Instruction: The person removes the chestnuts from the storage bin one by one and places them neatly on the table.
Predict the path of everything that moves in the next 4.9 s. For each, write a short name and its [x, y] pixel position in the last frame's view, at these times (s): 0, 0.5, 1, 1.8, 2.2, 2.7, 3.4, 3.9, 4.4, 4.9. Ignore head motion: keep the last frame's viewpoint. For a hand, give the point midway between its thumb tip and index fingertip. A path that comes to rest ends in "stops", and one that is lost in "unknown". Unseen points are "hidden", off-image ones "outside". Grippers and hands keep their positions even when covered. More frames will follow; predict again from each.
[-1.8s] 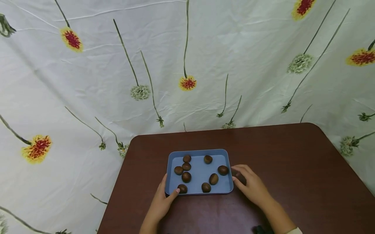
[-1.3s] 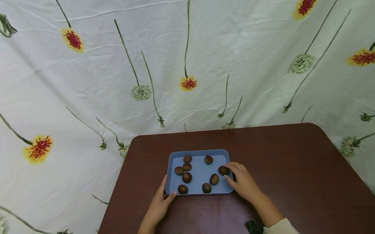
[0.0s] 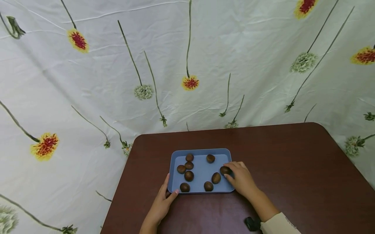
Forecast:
brown chestnut: [225, 170] [230, 165] [243, 165] stops
right hand: [216, 170] [222, 165] [234, 164] [235, 166] [236, 165] [237, 164] [221, 172] [211, 175] [209, 178] [207, 180]

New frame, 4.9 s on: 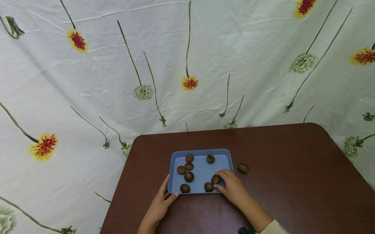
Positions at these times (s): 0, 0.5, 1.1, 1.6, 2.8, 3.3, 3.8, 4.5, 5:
brown chestnut: [216, 180] [217, 180] [217, 176] [222, 173] [256, 167] stops
right hand: [207, 180] [207, 180] [209, 177] [214, 173] [249, 166] [249, 166] [248, 166] [249, 164] [247, 163]

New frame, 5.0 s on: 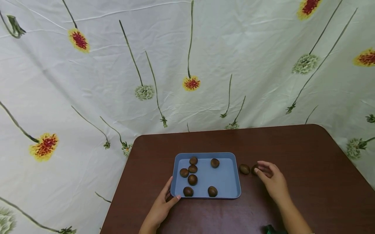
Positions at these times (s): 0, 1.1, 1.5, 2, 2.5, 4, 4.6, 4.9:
brown chestnut: [213, 191] [213, 191] [213, 191] [212, 191] [212, 188] [213, 185] [224, 179] [233, 175]
right hand: [249, 164] [215, 182] [206, 186] [203, 187] [204, 187] [205, 184] [216, 177] [227, 175]

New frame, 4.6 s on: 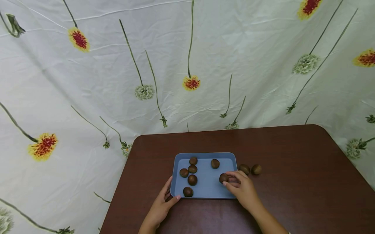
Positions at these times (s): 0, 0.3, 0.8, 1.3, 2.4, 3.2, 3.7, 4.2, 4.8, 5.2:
brown chestnut: [224, 179] [234, 175] [256, 171] [269, 169] stops
right hand: [216, 177] [227, 175] [248, 168] [262, 167] [260, 167] [264, 165] [263, 163] [248, 165] [229, 167] [219, 168]

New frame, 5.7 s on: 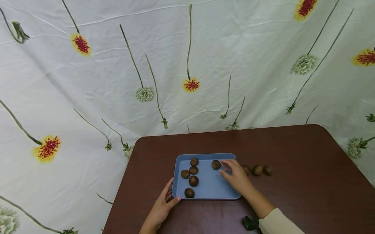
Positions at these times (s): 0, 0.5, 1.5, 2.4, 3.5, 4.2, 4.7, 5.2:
brown chestnut: [216, 164] [216, 164] [217, 168] [219, 161] [241, 168] [248, 182] stops
right hand: [212, 166] [207, 163] [207, 168] [210, 160] [231, 167] [239, 180] stops

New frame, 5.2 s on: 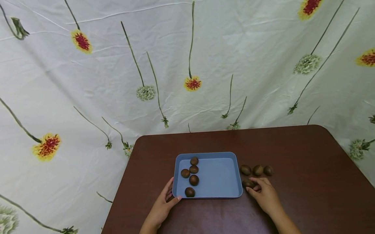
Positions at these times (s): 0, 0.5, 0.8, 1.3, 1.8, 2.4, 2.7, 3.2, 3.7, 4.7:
right hand: [241, 183] [242, 182] [246, 178] [238, 179] [226, 182] [208, 184] [198, 186] [185, 186] [180, 189] [181, 188]

